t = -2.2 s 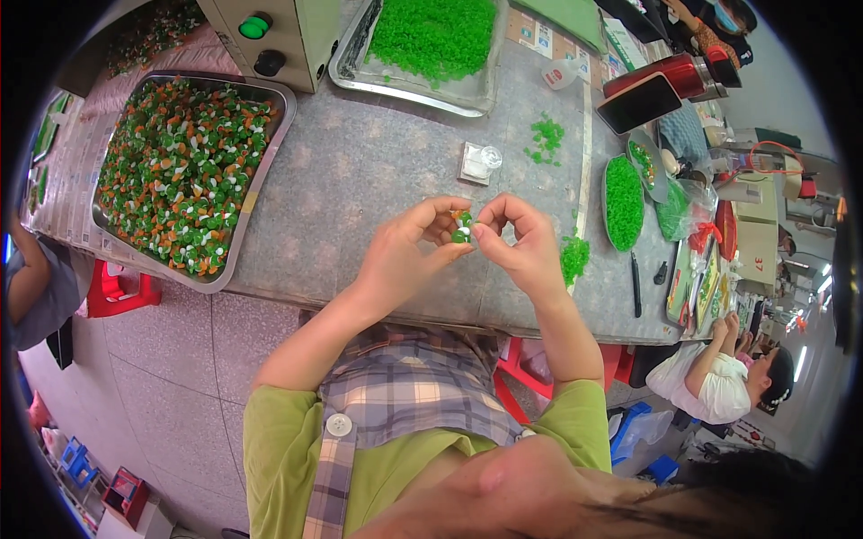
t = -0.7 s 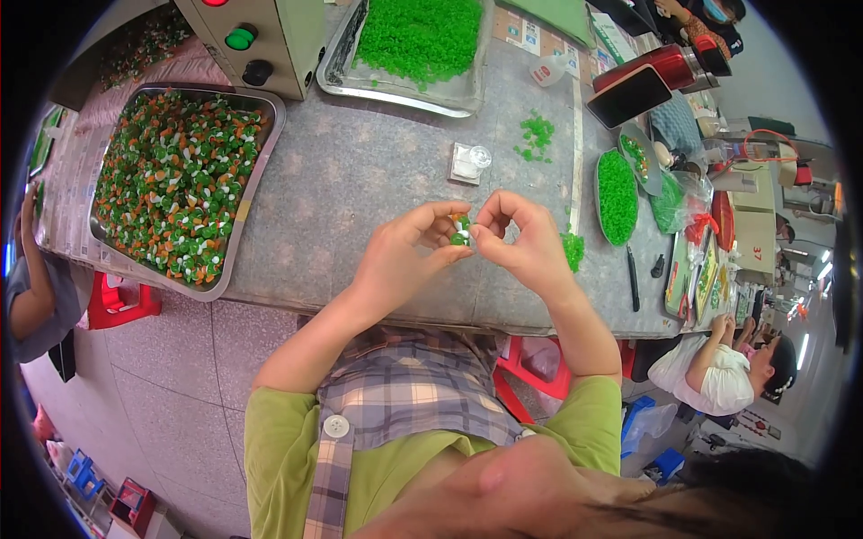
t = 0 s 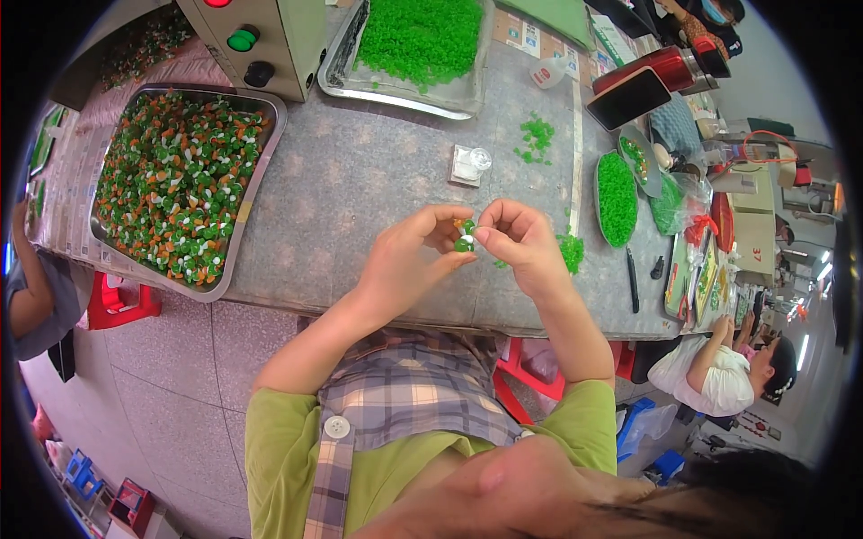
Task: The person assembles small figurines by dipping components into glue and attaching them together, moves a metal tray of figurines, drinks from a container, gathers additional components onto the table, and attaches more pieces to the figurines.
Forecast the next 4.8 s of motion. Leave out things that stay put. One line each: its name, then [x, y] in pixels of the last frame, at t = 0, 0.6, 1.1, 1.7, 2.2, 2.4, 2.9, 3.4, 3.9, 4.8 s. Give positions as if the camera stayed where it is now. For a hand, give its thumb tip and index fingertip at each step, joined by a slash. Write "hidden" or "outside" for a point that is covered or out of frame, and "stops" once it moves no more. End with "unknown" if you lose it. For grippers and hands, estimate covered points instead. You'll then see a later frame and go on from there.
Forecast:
small green, orange and white figurine: [465, 236] [463, 233] [467, 237] [468, 240] [470, 238] [471, 238] [458, 234] [452, 220] [470, 236] [437, 203]
left hand: [467, 255]/[465, 212] [464, 254]/[461, 210] [467, 254]/[467, 211] [468, 256]/[476, 214] [468, 256]/[473, 212] [468, 260]/[474, 215] [446, 227]/[449, 216] [439, 219]/[442, 215] [466, 239]/[465, 234] [426, 203]/[434, 190]
right hand: [480, 231]/[481, 232] [480, 235]/[483, 229] [483, 237]/[492, 234] [480, 236]/[489, 239] [484, 239]/[490, 240] [496, 217]/[493, 218] [493, 222]/[489, 215] [509, 158]/[513, 153] [479, 235]/[478, 229] [498, 163]/[498, 165]

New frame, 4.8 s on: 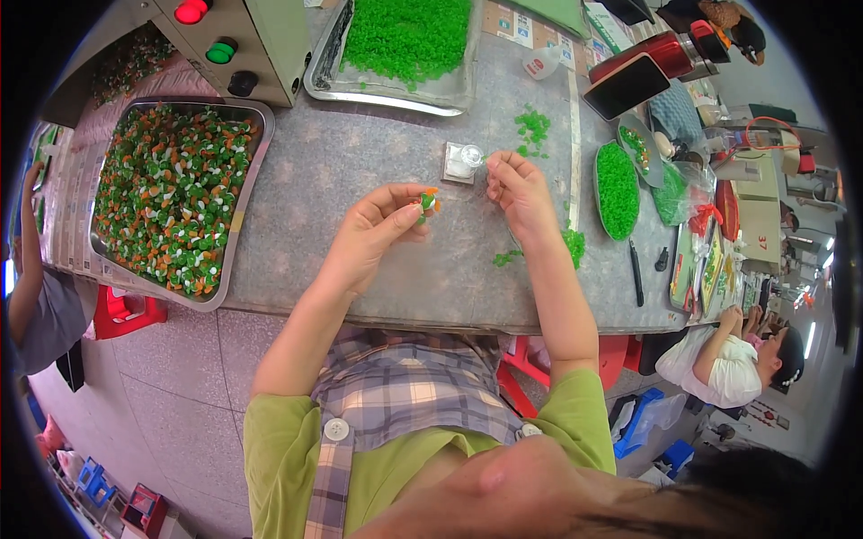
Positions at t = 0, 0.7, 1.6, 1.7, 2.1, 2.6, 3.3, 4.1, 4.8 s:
small green, orange and white figurine: [429, 203] [442, 222] [448, 229] [448, 230] [443, 227] hidden hidden hidden hidden
empty green-lined tray: [547, 12] [547, 12] [547, 12] [547, 12] [547, 12] [547, 12] [547, 12] [547, 12] outside
left hand: [417, 205]/[426, 191] [448, 246]/[443, 196] [463, 252]/[448, 208] [463, 254]/[448, 209] [456, 249]/[445, 205] [219, 181]/[187, 158] [203, 151]/[196, 126] [150, 275]/[155, 271] [155, 266]/[162, 259]
right hand: [492, 159]/[493, 161] [467, 227]/[468, 220] [467, 232]/[469, 232] [465, 234]/[468, 236] [461, 233]/[466, 232] [497, 211]/[498, 205] [471, 216]/[475, 213] outside/[513, 1] outside

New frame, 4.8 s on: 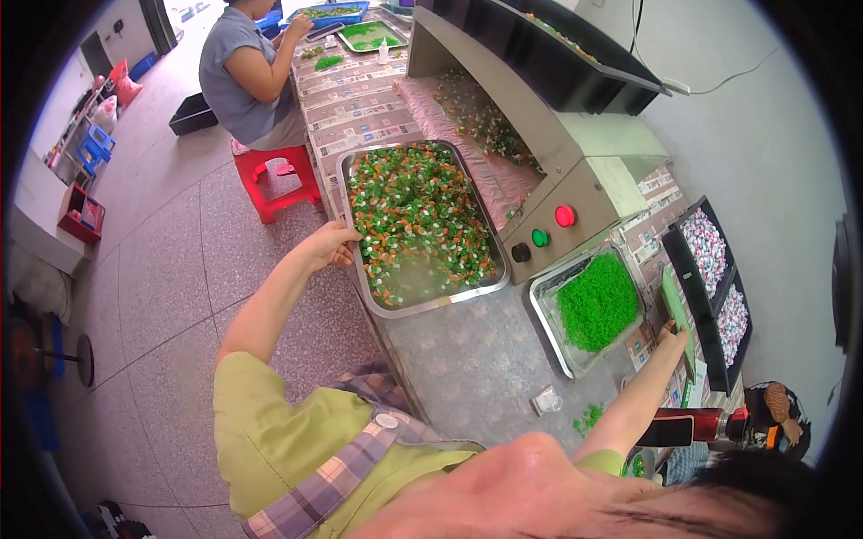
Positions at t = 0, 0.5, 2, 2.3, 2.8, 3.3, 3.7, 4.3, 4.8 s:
metal tray of figurines: [421, 225] [417, 227] [245, 242] [286, 251] [399, 348] [571, 411] [683, 308] [652, 286] [655, 292]
empty green-lined tray: [678, 321] [705, 289] [425, 243] [416, 225] [422, 233] stops
left hand: [359, 231]/[362, 232] [367, 233]/[371, 241] [187, 275]/[201, 259] [211, 274]/[233, 257] [292, 299]/[324, 288] [513, 337]/[535, 335] [642, 275]/[648, 266] [637, 297]/[640, 287] [646, 311]/[647, 306]
right hand: [682, 324]/[677, 321] [714, 317]/[710, 308] [479, 225]/[482, 222] [456, 222]/[463, 207] [518, 453]/[500, 440] [591, 531]/[592, 518] [604, 531]/[605, 522] stops

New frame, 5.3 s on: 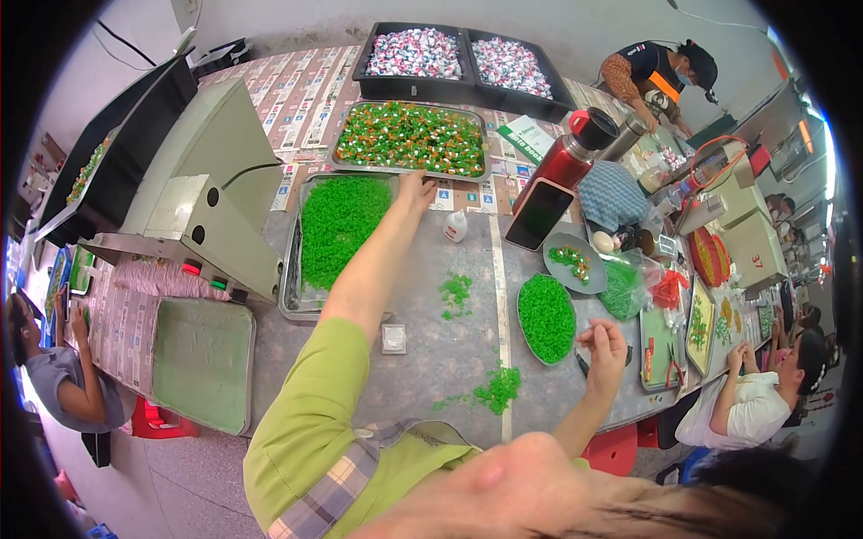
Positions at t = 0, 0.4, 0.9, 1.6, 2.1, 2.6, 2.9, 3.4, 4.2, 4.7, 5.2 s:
black thermos cup with red handle: [595, 128] [595, 128] [603, 134] [502, 309] outside outside outside outside outside outside hidden
left hand: [422, 168]/[424, 168] [424, 181]/[423, 174] [305, 235]/[313, 220] [295, 312]/[298, 296] [313, 345]/[318, 332] [319, 345]/[324, 332] [319, 343]/[324, 332] [317, 342]/[323, 332] [317, 342]/[322, 331] [322, 338]/[326, 327] [323, 335]/[328, 326]
right hand: [600, 325]/[593, 320] [600, 167]/[639, 147] [589, 136]/[626, 119] [479, 352]/[568, 206] [385, 479]/[469, 485] [397, 531]/outside [404, 534]/outside outside outside outside unknown

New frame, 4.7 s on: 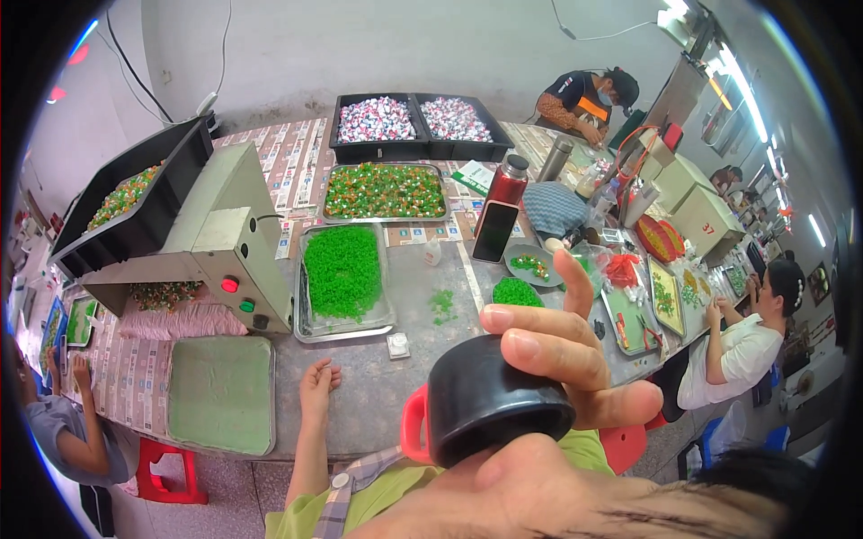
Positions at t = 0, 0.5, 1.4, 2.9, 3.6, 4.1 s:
black thermos cup with red handle: [496, 402] [515, 411] [585, 445] [516, 152] [517, 163] [517, 163]
left hand: [327, 368]/[330, 359] [327, 368]/[330, 360] [327, 364]/[328, 357] [318, 374]/[320, 364] [325, 382]/[329, 372] [325, 387]/[327, 376]
right hand: [497, 409]/[546, 386] [479, 421]/[709, 417] [543, 481]/[766, 488] [518, 157]/[507, 146] [446, 295]/[440, 283] [430, 322]/[425, 301]

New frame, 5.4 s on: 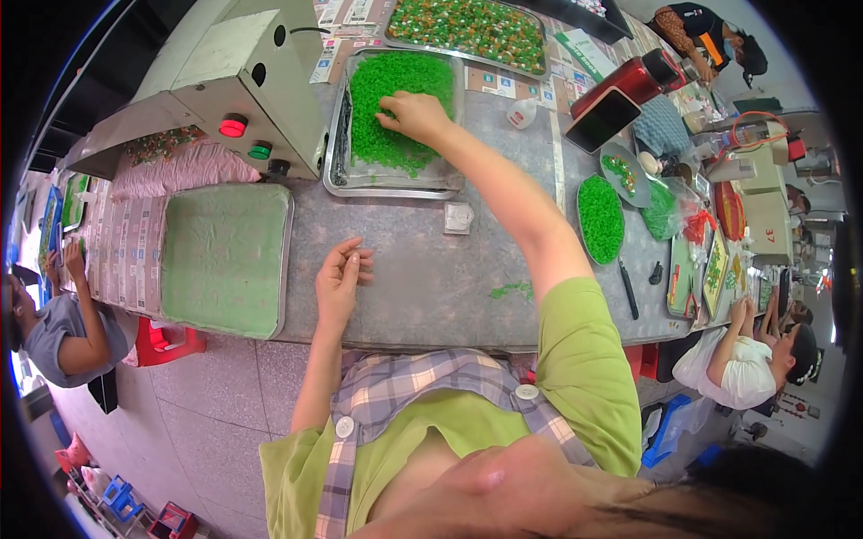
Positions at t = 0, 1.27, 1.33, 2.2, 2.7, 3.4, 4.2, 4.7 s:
handful of small green components: [388, 116] [510, 196] stops
left hand: [356, 256]/[360, 240] [354, 250]/[357, 235] [354, 249]/[358, 234] [187, 180]/[189, 173] [207, 65]/[199, 50] [251, 68]/[236, 51] [248, 60]/[251, 40] [212, 84]/[225, 66]
right hand: [378, 115]/[387, 108] [499, 200]/[510, 178] [506, 193]/[516, 172] [521, 192]/[525, 178] [523, 205]/[526, 188] [522, 203]/[528, 187] [517, 207]/[523, 189] [508, 210]/[517, 190]

